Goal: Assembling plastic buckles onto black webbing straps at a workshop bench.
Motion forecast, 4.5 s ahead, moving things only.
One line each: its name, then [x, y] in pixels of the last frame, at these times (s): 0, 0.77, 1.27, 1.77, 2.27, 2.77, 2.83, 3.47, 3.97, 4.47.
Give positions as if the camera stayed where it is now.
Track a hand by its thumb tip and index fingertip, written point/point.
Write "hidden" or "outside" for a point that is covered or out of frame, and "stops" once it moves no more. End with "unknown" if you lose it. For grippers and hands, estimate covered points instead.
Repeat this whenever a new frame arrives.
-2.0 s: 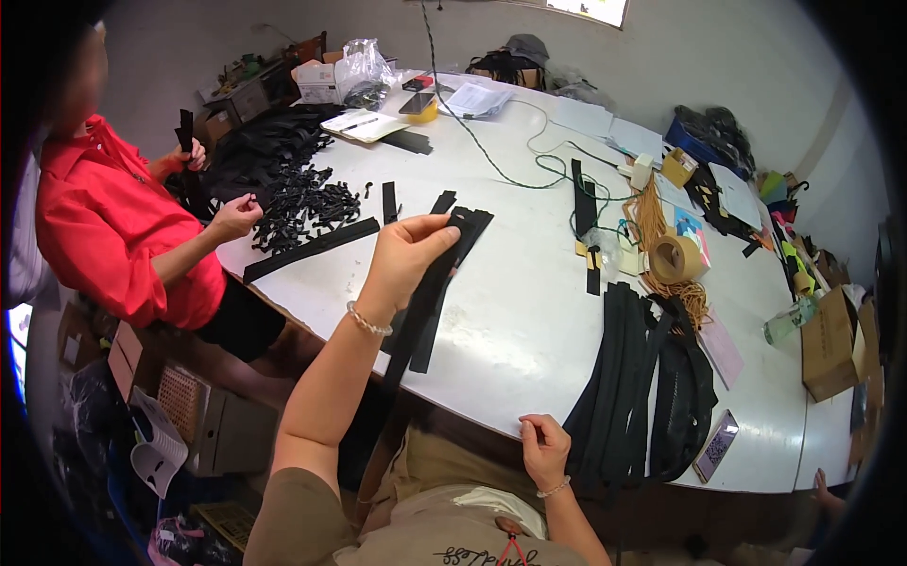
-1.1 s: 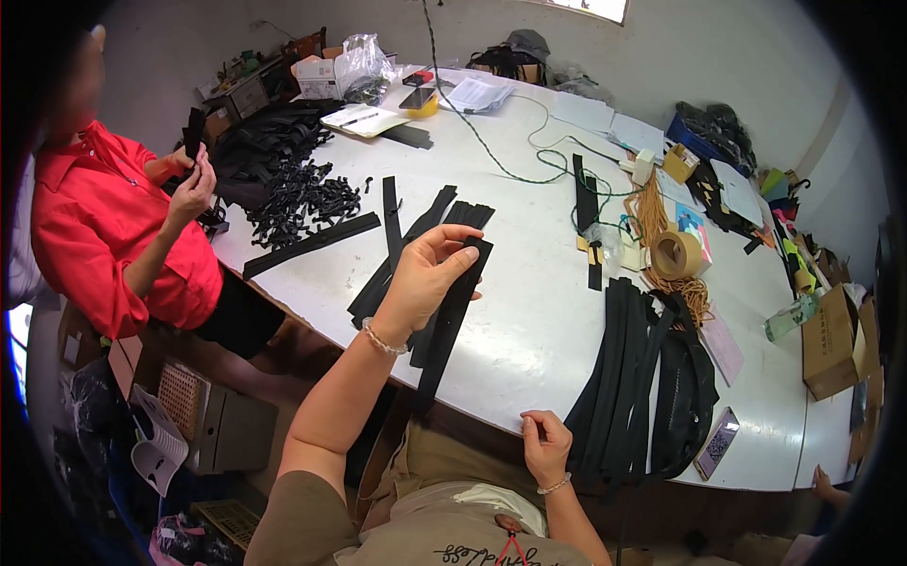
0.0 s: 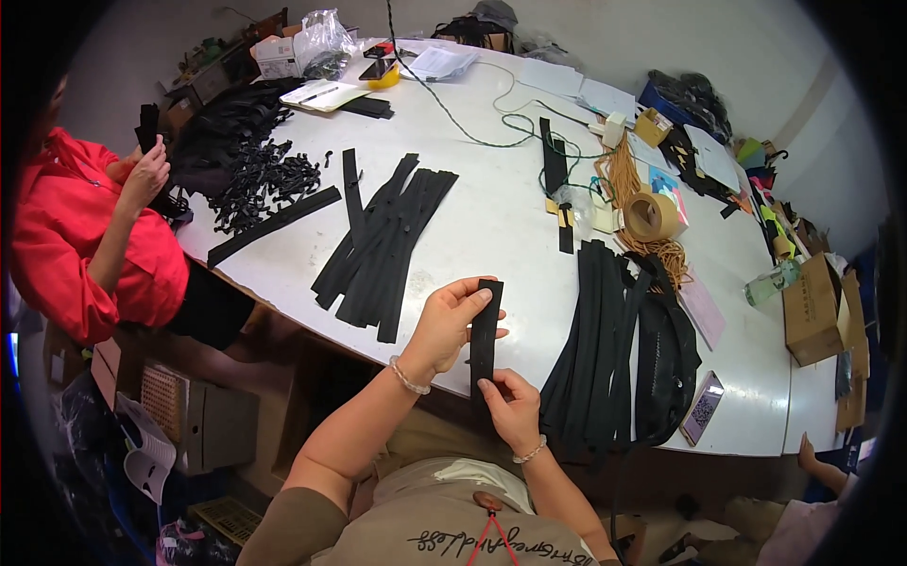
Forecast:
black zipper strip: [483, 341] [487, 348] [467, 337] [379, 240] hidden hidden hidden hidden hidden hidden
black zipper strip: hidden hidden hidden hidden hidden hidden [600, 397] [557, 379] stops
left hand: [490, 295]/[496, 286] [495, 300]/[497, 293] [458, 348]/[460, 345] [391, 207]/[373, 187] [421, 352]/[425, 330] [482, 385]/[491, 373] [485, 385]/[493, 373] [307, 218]/[298, 206] [283, 189]/[266, 188] [239, 168]/[241, 167]
right hand: [484, 385]/[485, 380] [483, 385]/[483, 383] [471, 391]/[474, 385] [508, 418]/[505, 411] [649, 375]/[652, 372] [621, 362]/[625, 366] [622, 362]/[625, 366] [578, 389]/[579, 380] [568, 397]/[571, 383] [565, 397]/[568, 382]

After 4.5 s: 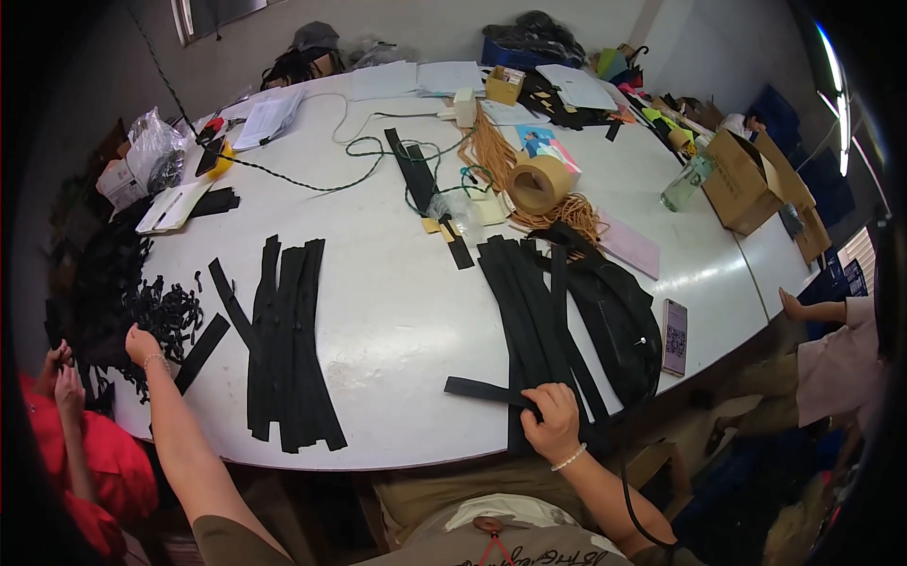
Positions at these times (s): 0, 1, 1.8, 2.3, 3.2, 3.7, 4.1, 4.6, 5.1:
black zipper strip: [519, 399] [520, 396] [461, 464] [471, 482] [450, 494] stops
handful of black zipper sliders: [142, 337] [409, 302] stops
left hand: [134, 323]/[136, 321] [395, 284]/[391, 282] [464, 430]/[469, 413] [483, 449]/[492, 438] [461, 435]/[466, 427] [456, 433]/[458, 425] unknown
right hand: [536, 409]/[531, 395] [537, 403]/[534, 389] [499, 471]/[490, 456] [480, 417]/[469, 419] [474, 434]/[480, 441] [465, 431]/[466, 442] stops

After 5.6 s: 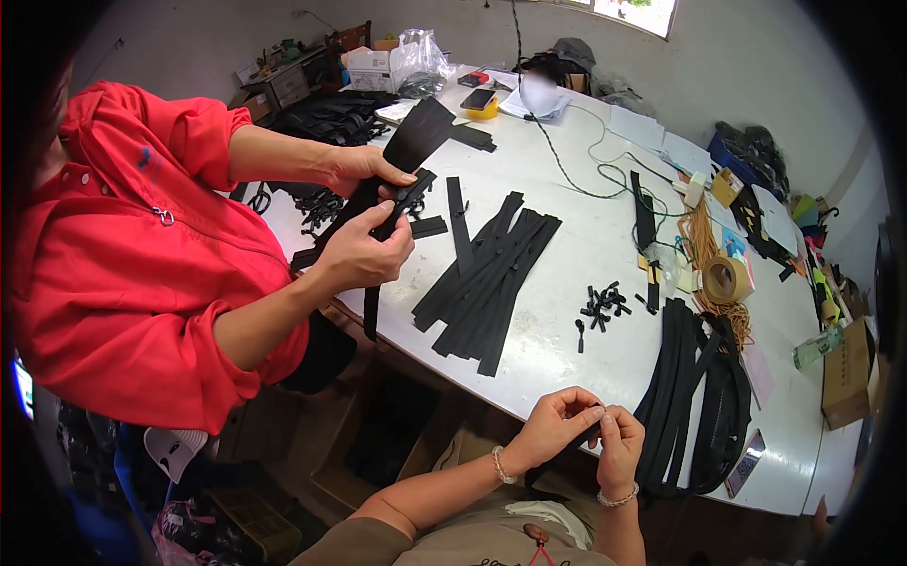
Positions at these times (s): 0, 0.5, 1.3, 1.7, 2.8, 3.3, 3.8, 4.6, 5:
black zipper strip: [553, 461] [553, 462] [553, 461] [556, 461] [565, 460] [587, 460] [583, 461] [577, 451] [587, 456]

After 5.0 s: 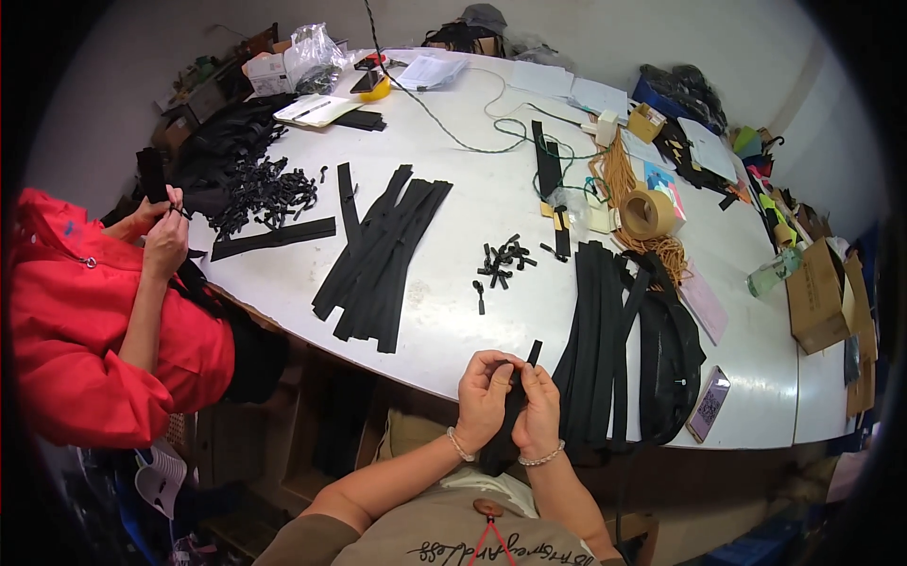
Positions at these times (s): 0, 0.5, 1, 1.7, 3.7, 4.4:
black zipper strip: [506, 422] [522, 421] [520, 424] [533, 442] [525, 451] [522, 445]
black zipper slider with pull tab: [479, 296] [479, 296] [481, 286] [512, 359] [503, 376] [496, 368]
left hand: [510, 367]/[509, 361] [464, 284]/[472, 272] [474, 290]/[477, 293] [512, 377]/[519, 363] [500, 382]/[511, 373] [497, 374]/[506, 359]
right hand: [530, 367]/[523, 369] [537, 372]/[535, 376] [533, 378]/[530, 373] [551, 391]/[545, 389] [516, 399]/[520, 396] [521, 400]/[518, 395]

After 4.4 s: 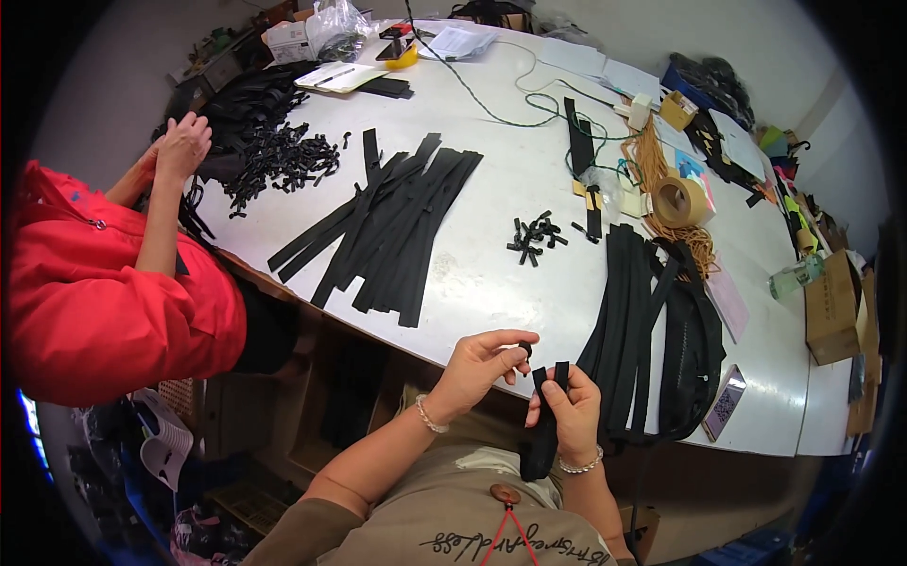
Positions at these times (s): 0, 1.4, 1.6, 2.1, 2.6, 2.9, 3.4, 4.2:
black zipper strip: [544, 432] [550, 440] [549, 442] [551, 445] [551, 447] [555, 449] [551, 452] [546, 448]
black zipper slider with pull tab: [524, 350] [543, 375] [543, 375] [544, 380] [547, 383] [543, 387] stops
left hand: [525, 356]/[534, 341] [535, 373]/[548, 370] [535, 374]/[546, 370] [535, 379]/[548, 374] [539, 387]/[553, 379] [534, 395]/[549, 381] [530, 400]/[549, 387] [537, 405]/[555, 390]
right hand: [547, 384]/[544, 379] [552, 388]/[544, 391] [551, 392]/[544, 397] [554, 393]/[549, 403] [555, 396]/[549, 407] [556, 400]/[551, 414] [554, 404]/[548, 415] [549, 403]/[543, 408]

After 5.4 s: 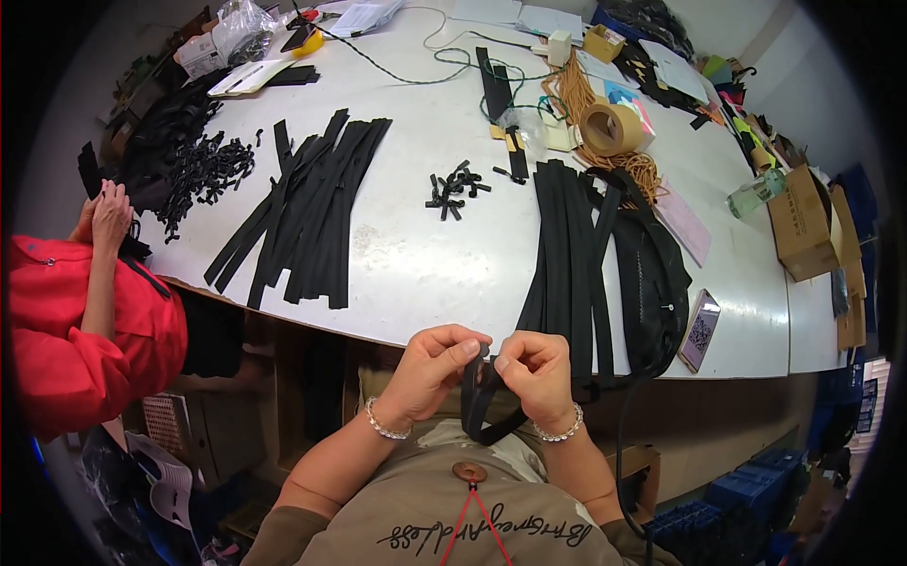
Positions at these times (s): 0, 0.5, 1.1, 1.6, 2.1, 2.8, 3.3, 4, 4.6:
black zipper slider with pull tab: [483, 348] [486, 361] [481, 364] [481, 352] [487, 372] [477, 355] [490, 352] [486, 363] [484, 364]
left hand: [472, 343]/[484, 345] [475, 355]/[485, 357] [474, 364]/[483, 363] [471, 362]/[481, 344] [473, 383]/[477, 366] [476, 390]/[476, 374] [484, 385]/[480, 370] [476, 388]/[472, 377] [473, 388]/[472, 377]
right hand: [497, 360]/[505, 374] [493, 371]/[505, 381] [492, 372]/[498, 378] [489, 370]/[485, 368] [490, 394]/[490, 388] [491, 383]/[488, 366] [503, 368]/[506, 354] [498, 378]/[497, 364] [498, 381]/[499, 367]

